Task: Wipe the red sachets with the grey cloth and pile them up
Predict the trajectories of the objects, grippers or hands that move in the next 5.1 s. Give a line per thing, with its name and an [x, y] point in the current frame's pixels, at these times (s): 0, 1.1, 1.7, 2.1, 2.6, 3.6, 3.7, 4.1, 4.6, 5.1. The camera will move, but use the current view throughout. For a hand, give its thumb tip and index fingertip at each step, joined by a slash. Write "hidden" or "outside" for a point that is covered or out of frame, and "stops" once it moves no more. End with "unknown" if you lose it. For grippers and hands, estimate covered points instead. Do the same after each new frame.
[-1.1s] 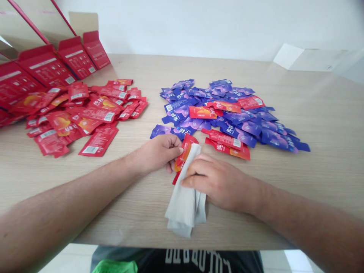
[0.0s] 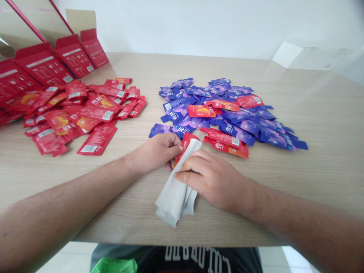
grey cloth: [179, 186] [188, 177] [190, 170] [187, 176] [188, 172] [178, 200] [185, 196] [186, 189] [183, 185] [179, 182]
left hand: [184, 149]/[179, 154] [186, 149]/[178, 151] [187, 156]/[182, 158] [186, 167]/[183, 170] [186, 163]/[183, 165] [186, 153]/[181, 154] [186, 151]/[181, 153] [186, 148]/[181, 150] [183, 146]/[182, 145] [186, 150]/[181, 152]
right hand: [184, 179]/[177, 174] [195, 174]/[188, 169] [196, 171]/[188, 165] [194, 170]/[185, 165] [193, 171]/[185, 166] [184, 193]/[180, 192] [189, 188]/[185, 186] [190, 185]/[185, 182] [191, 182]/[186, 178] [187, 177]/[180, 172]

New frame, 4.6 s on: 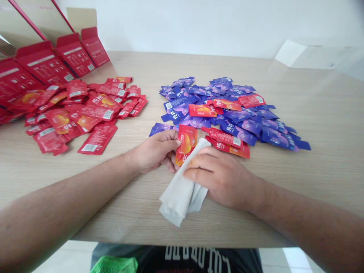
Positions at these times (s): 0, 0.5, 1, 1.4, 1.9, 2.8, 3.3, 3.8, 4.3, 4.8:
grey cloth: [184, 186] [180, 182] [178, 177] [177, 190] [188, 193] [191, 169] [188, 174] [187, 172] [181, 189] [182, 192]
left hand: [185, 146]/[183, 145] [187, 150]/[183, 152] [188, 154]/[182, 155] [187, 152]/[183, 153] [185, 149]/[185, 148] [187, 158]/[186, 158] [186, 162]/[187, 162] [188, 164]/[191, 166] [187, 155]/[185, 153] [186, 149]/[186, 148]
right hand: [192, 182]/[187, 178] [188, 177]/[181, 173] [185, 179]/[178, 174] [185, 185]/[179, 183] [194, 182]/[189, 180] [199, 169]/[191, 163] [199, 169]/[190, 165] [196, 168]/[186, 163] [185, 188]/[178, 185] [189, 188]/[183, 186]

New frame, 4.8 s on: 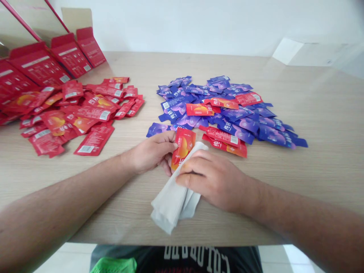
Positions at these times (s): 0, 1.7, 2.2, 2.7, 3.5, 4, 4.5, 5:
grey cloth: [178, 192] [217, 144] [214, 147] [208, 153] [180, 182] [176, 181] [171, 205] [186, 171]
red sachet: [183, 149] [185, 162] hidden hidden [175, 164] [183, 152] [180, 159] [175, 164]
left hand: [182, 149]/[182, 148] [178, 173]/[179, 170] unknown
right hand: [185, 188]/[179, 186] [222, 139]/[220, 128] [219, 141]/[214, 130] [216, 145]/[211, 135] [185, 182]/[178, 179] [181, 181]/[174, 178] [178, 194]/[174, 192] [191, 168]/[184, 166]

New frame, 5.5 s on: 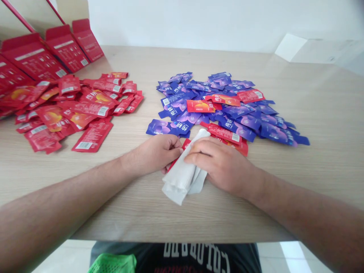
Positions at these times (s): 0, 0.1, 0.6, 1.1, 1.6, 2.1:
grey cloth: [186, 169] [183, 177] [177, 199] [185, 181] [176, 190] [181, 173]
red sachet: [179, 156] [180, 156] [182, 158] [181, 155] [180, 154] [184, 146]
right hand: [191, 171]/[184, 168] [190, 174]/[184, 171] [186, 188]/[179, 187] [189, 179]/[183, 178] [185, 180]/[178, 176] [187, 174]/[178, 170]

